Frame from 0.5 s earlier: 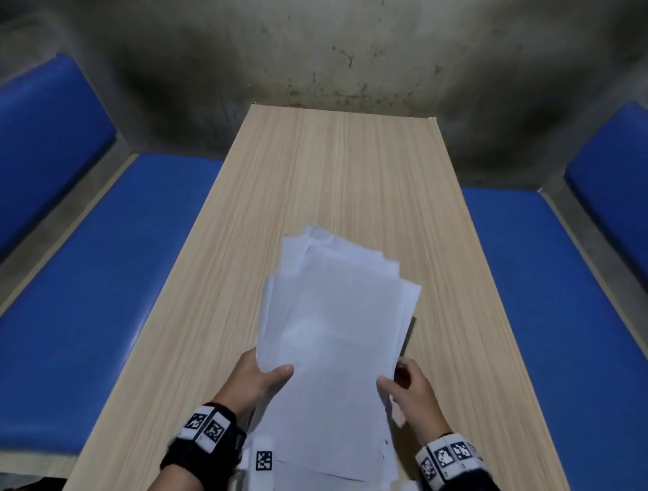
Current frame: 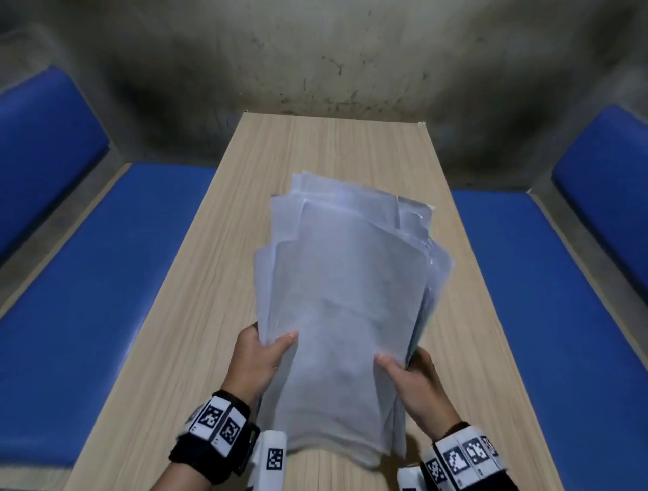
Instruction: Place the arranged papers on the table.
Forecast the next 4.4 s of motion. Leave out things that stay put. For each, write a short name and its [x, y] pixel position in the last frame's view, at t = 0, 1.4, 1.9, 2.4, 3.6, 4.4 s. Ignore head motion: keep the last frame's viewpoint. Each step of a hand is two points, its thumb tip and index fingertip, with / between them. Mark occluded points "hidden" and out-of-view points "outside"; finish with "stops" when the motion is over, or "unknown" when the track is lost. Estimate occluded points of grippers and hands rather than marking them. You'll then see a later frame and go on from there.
stack of white papers: [344, 319] [353, 321] [335, 304] [339, 304] [353, 314] [354, 336]
left hand: [294, 331]/[293, 330] [298, 336]/[287, 309] [294, 315]/[281, 295] [302, 311]/[293, 286] [310, 313]/[292, 283] [306, 308]/[296, 286]
right hand: [377, 356]/[372, 353] [463, 312]/[429, 318] [440, 315]/[403, 308] [385, 322]/[394, 292] [400, 344]/[427, 335] [400, 353]/[419, 333]

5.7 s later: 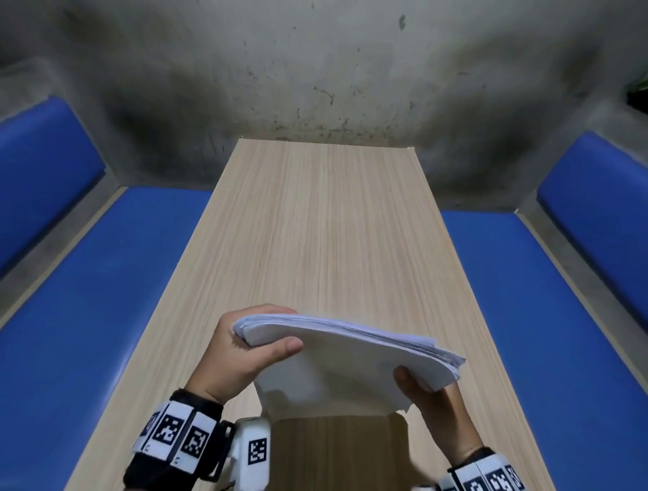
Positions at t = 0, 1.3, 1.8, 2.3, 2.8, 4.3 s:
stack of white papers: [342, 364] [348, 349] [343, 358] [346, 344] [354, 327] [323, 358]
left hand: [302, 342]/[299, 319] [300, 339]/[300, 314] [304, 351]/[298, 321] [313, 342]/[306, 313] [304, 328]/[298, 293] [273, 401]/[276, 383]
right hand: [391, 371]/[385, 358] [384, 361]/[394, 351] [367, 373]/[381, 348] [375, 366]/[389, 338] [391, 355]/[395, 341] [375, 429]/[362, 420]

